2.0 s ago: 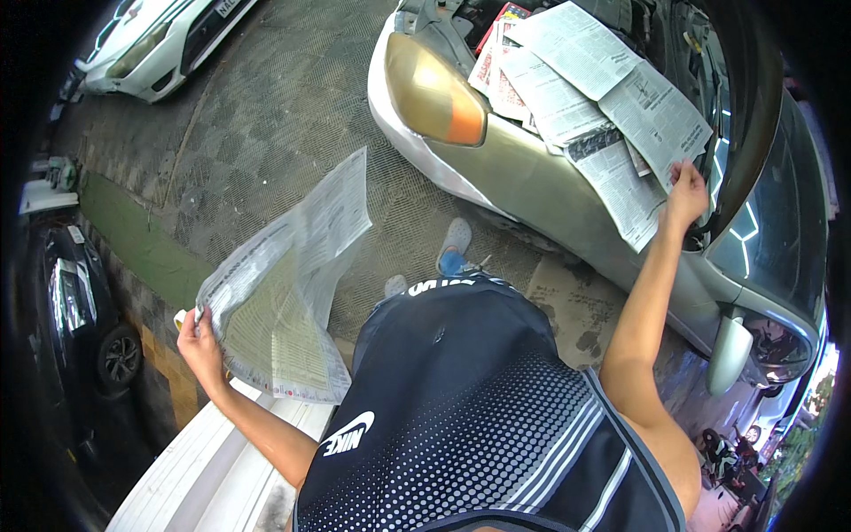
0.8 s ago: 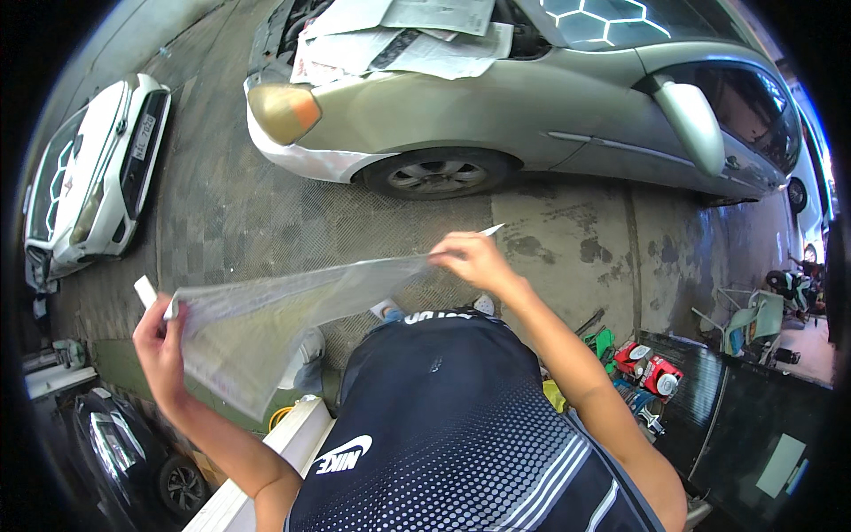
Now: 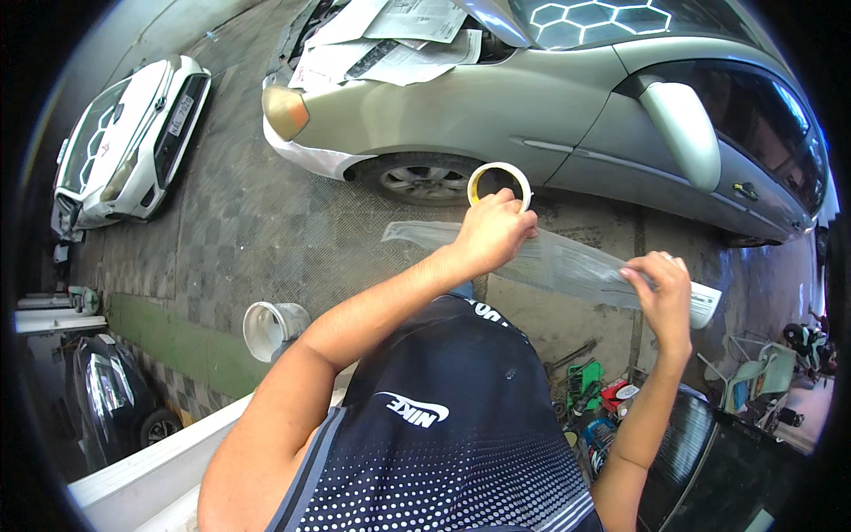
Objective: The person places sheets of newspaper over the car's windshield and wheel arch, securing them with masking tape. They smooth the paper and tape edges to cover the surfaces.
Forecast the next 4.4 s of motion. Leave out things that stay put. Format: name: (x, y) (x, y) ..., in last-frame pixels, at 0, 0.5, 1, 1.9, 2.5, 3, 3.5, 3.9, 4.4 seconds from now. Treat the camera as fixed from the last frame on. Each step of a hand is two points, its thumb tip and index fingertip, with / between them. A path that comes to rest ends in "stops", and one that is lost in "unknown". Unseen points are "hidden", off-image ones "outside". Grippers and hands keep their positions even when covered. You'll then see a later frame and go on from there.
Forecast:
newspaper sheet with yellow tables: (558, 266) (598, 163) (659, 129) (634, 125) (636, 126) (629, 122) (629, 123) (620, 129) (626, 121)
roll of masking tape: (499, 189) (507, 59) (544, 27) (600, 39) (638, 27) (567, 57) (537, 32) (521, 40) (533, 31)
left hand: (529, 237)/(522, 231) (548, 93)/(544, 89) (583, 46)/(575, 48) (609, 48)/(596, 20) (658, 47)/(651, 15) (577, 63)/(575, 53) (550, 27)/(550, 36) (541, 31)/(542, 39) (546, 16)/(550, 27)
right hand: (626, 272)/(634, 272) (732, 176)/(741, 183) (722, 49)/(727, 53) (671, 39)/(671, 38) (658, 35)/(658, 33) (694, 36)/(697, 40) (703, 29)/(708, 32) stops

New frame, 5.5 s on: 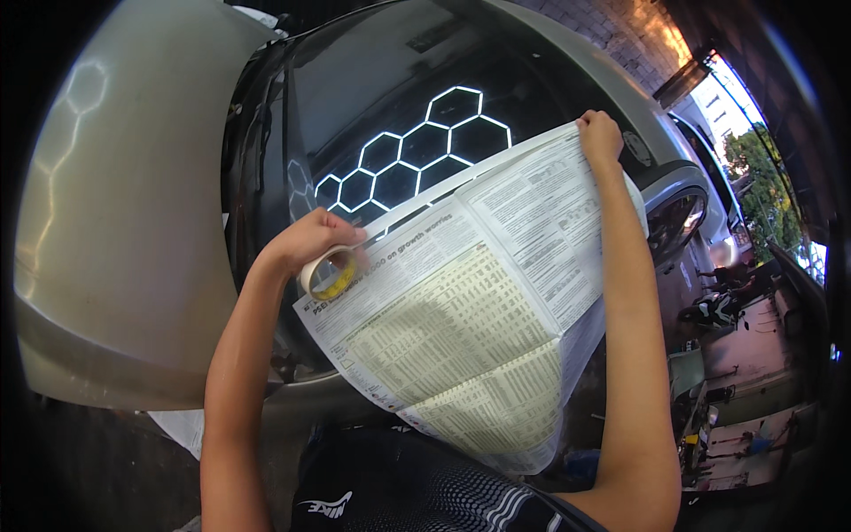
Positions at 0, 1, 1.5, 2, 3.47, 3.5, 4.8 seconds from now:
newspaper sheet with yellow tables: (492, 299) (477, 314) (480, 313) (478, 324) (489, 312) (489, 312) (499, 286)
roll of masking tape: (330, 273) (340, 268) (345, 263) hidden (295, 316) (294, 316) hidden
left hand: (363, 237)/(360, 256) (375, 242)/(364, 262) (369, 253)/(369, 261) (363, 246)/(344, 241) (317, 297)/(308, 303) (316, 297)/(306, 303) (288, 299)/(287, 298)
right hand: (579, 121)/(582, 120) (446, 268)/(446, 236) (453, 231)/(456, 191) (393, 262)/(388, 226) (332, 346)/(327, 306) (335, 342)/(330, 302) (316, 320)/(310, 300)

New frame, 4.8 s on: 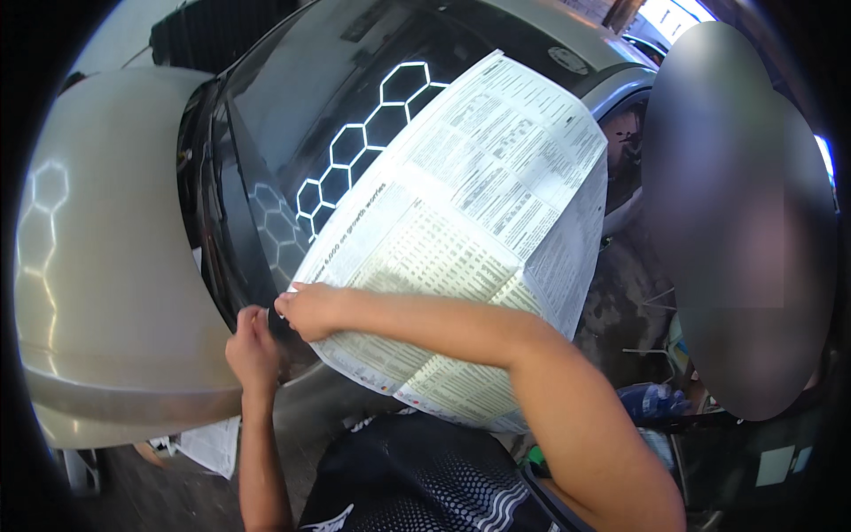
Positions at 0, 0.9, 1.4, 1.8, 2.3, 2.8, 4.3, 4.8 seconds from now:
newspaper sheet with yellow tables: (465, 246) (465, 248) (484, 266) (539, 258) outside outside (311, 450) (293, 477)
roll of masking tape: hidden (249, 411) (124, 475) (139, 420) (151, 426) (151, 426) hidden hidden
left hand: (261, 316)/(261, 315) (243, 428)/(235, 415) (145, 468)/(114, 458) (169, 391)/(144, 374) outside outside (250, 474)/(246, 473) (246, 467)/(243, 467)
right hand: (296, 328)/(288, 311) (493, 48)/(492, 44) (635, 52)/(633, 44) (717, 108)/(715, 97) unknown

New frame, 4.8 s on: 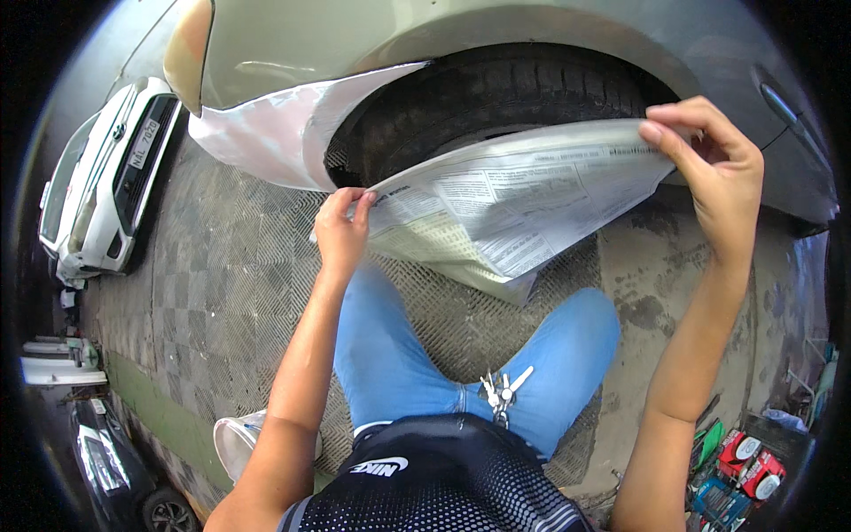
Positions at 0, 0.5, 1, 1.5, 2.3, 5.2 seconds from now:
newspaper sheet with yellow tables: (505, 206) (475, 319) (477, 328) (555, 279) (543, 181) (510, 171)
left hand: (369, 196)/(362, 195) (359, 314)/(392, 307) (399, 363)/(380, 339) (437, 265)/(421, 250) (434, 129)/(421, 121) (361, 99)/(340, 110)
right hand: (644, 133)/(647, 119) (425, 427)/(421, 416) (420, 468)/(401, 457) (610, 202)/(600, 183) (676, 64)/(691, 68) (596, 34)/(622, 42)

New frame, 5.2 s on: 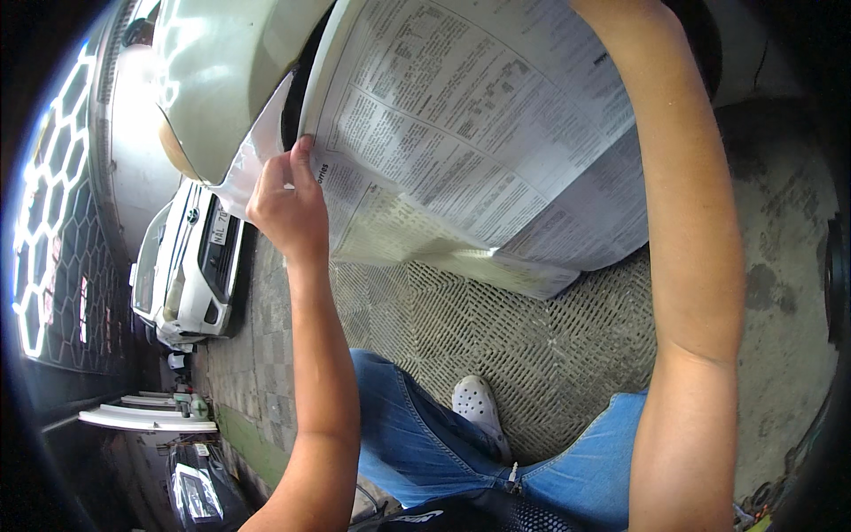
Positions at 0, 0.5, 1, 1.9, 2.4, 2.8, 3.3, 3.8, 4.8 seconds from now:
newspaper sheet with yellow tables: (479, 146) (461, 142) (463, 145) (464, 149) (459, 146) (465, 142) (467, 141) (457, 145) hidden
left hand: (304, 140)/(299, 158) (293, 135)/(295, 153) (291, 131)/(294, 151) (297, 96)/(273, 135) (308, 70)/(274, 107) (307, 69)/(275, 93) (305, 63)/(271, 74) (322, 34)/(272, 46) (275, 154)/(236, 154)

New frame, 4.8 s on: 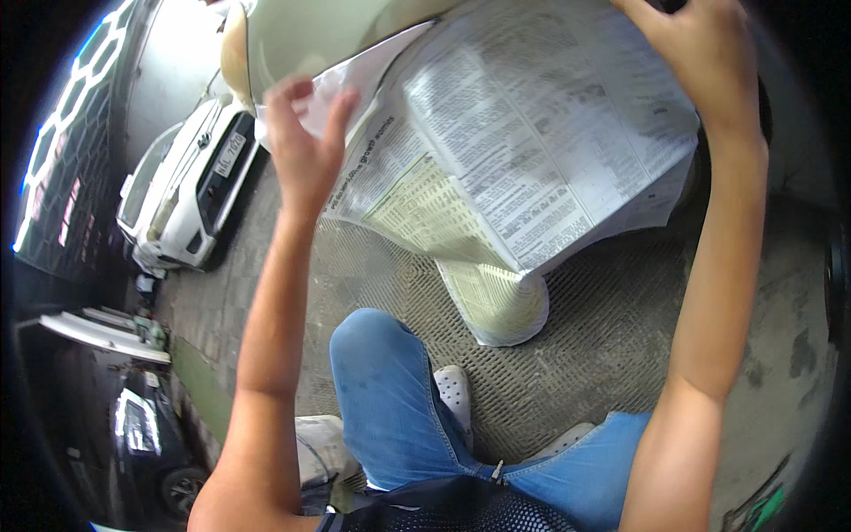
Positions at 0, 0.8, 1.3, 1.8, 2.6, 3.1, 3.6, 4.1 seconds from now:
newspaper sheet with yellow tables: hidden (489, 190) (532, 177) (531, 173) (539, 161) (542, 158) (539, 151) (549, 153)
left hand: (359, 90)/(315, 76) (382, 158)/(377, 164) (377, 166)/(374, 165) (378, 167)/(372, 159) (381, 148)/(381, 158) (386, 155)/(393, 170) stops

